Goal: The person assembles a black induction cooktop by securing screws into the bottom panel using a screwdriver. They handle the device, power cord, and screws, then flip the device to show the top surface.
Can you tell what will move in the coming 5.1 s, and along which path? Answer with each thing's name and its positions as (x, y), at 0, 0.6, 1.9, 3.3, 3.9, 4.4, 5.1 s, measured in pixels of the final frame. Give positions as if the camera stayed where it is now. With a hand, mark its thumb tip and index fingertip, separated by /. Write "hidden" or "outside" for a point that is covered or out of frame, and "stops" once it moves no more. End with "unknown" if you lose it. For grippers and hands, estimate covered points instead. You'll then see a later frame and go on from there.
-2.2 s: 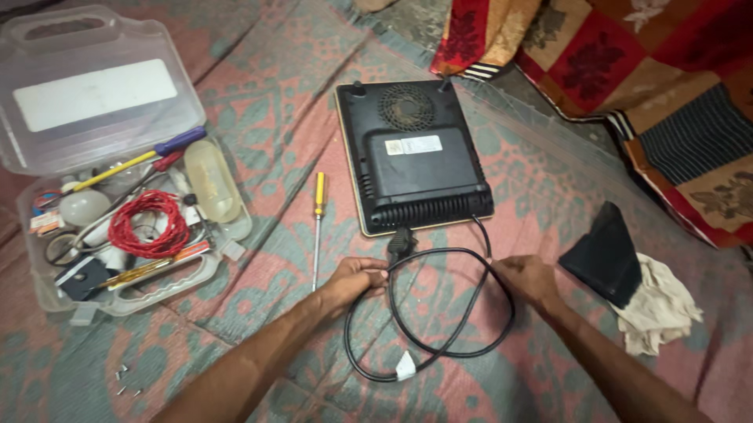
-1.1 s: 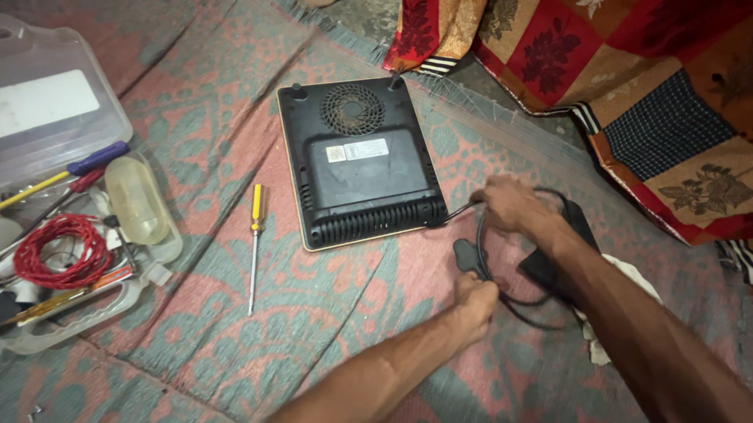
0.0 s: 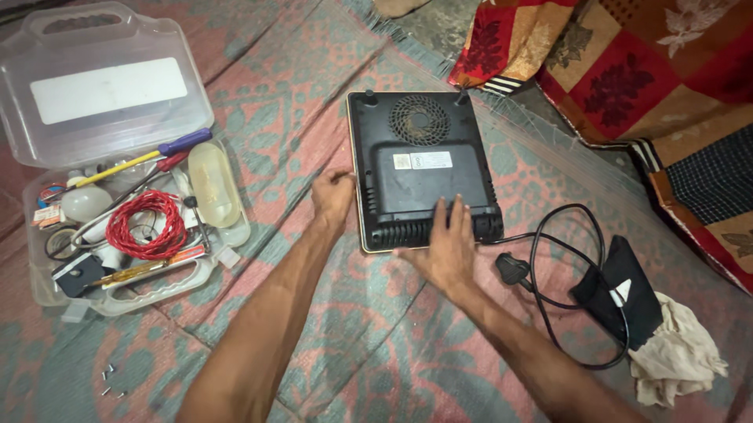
black induction cooktop: (422, 168) (420, 163) (418, 206) (399, 219) (382, 236) (387, 241) (387, 241)
yellow-handled screwdriver: (315, 234) (315, 234) (315, 234) (315, 234) (315, 234) (273, 302) (303, 256)
left hand: (351, 177)/(350, 171) (374, 143)/(354, 124) (322, 176)/(321, 176) (329, 225)/(311, 205) (310, 259)/(290, 237) (276, 285)/(255, 283) (314, 246)/(303, 230)
right hand: (396, 255)/(445, 197) (350, 252)/(395, 199) (432, 306)/(489, 248) (452, 256)/(486, 219) (445, 272)/(473, 229) (402, 256)/(406, 233) (365, 254)/(360, 237)

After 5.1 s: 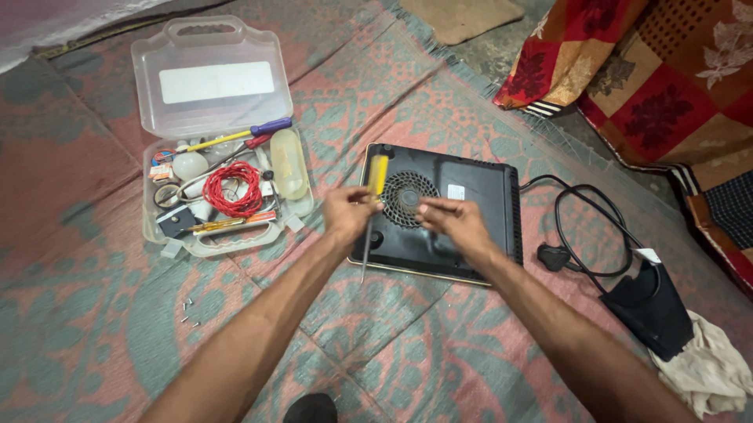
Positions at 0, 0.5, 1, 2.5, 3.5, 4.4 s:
yellow-handled screwdriver: (373, 208) (476, 202) (498, 211) (502, 235) (494, 221) (491, 219)
left hand: (380, 206)/(371, 193) (479, 206)/(476, 187) (495, 220)/(495, 203) (484, 240)/(494, 218) (484, 230)/(490, 219) (481, 231)/(480, 212)
right hand: (425, 211)/(420, 199) (476, 194)/(488, 175) (496, 210)/(505, 194) (501, 243)/(497, 224) (483, 218)/(494, 202) (479, 222)/(479, 199)

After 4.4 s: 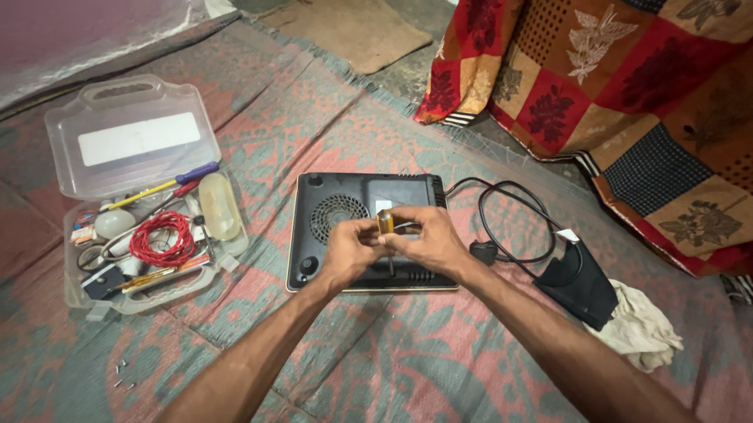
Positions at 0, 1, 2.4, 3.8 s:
yellow-handled screwdriver: (387, 236) (405, 236) (400, 234) (407, 237)
left hand: (394, 248)/(392, 230) (407, 246)/(415, 237) (407, 247)/(409, 236) (406, 251)/(413, 242)
right hand: (382, 240)/(382, 219) (401, 237)/(404, 223) (400, 229)/(403, 212) (407, 238)/(404, 218)

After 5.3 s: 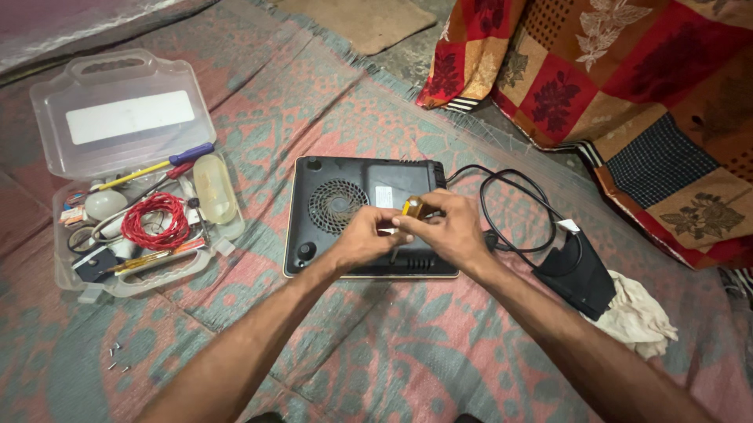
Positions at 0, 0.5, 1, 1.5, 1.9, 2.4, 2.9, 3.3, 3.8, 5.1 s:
right hand: (398, 221)/(409, 209) (404, 225)/(399, 208) (408, 227)/(398, 204) (402, 220)/(408, 198) (409, 219)/(401, 197) (408, 215)/(411, 200) (408, 216)/(399, 193) (399, 216)/(404, 193) (406, 224)/(391, 201) (397, 224)/(404, 194)

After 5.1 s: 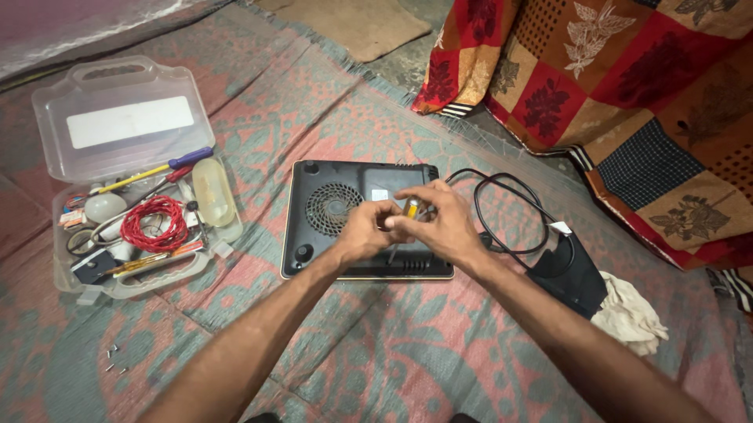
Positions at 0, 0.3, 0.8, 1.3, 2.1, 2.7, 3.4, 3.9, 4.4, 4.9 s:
right hand: (395, 227)/(402, 198) (402, 220)/(405, 196) (408, 224)/(392, 195) (397, 219)/(404, 202) (392, 222)/(402, 198) (400, 211)/(396, 188) (393, 213)/(409, 197) (403, 210)/(401, 189) (395, 215)/(407, 195) (408, 212)/(401, 181)

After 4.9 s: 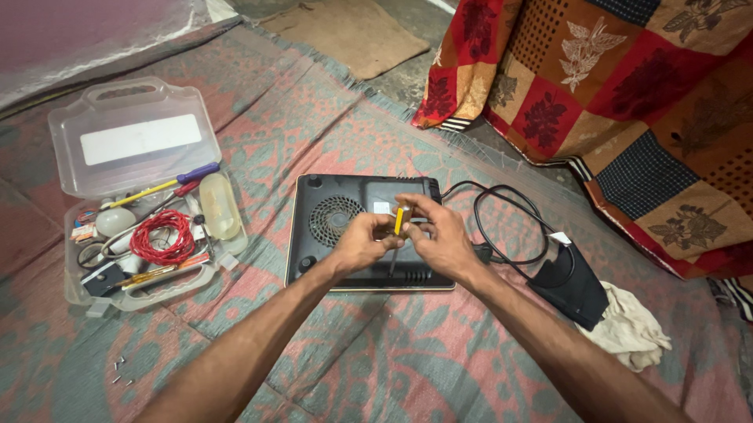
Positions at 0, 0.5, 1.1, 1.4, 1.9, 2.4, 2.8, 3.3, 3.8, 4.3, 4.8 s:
right hand: (405, 226)/(398, 197) (399, 228)/(405, 204) (396, 231)/(403, 206) (401, 220)/(404, 200) (391, 232)/(389, 203) (397, 221)/(396, 197) (405, 222)/(398, 192) (395, 224)/(395, 192) (402, 222)/(394, 192) (393, 220)/(401, 190) (403, 221)/(397, 195)

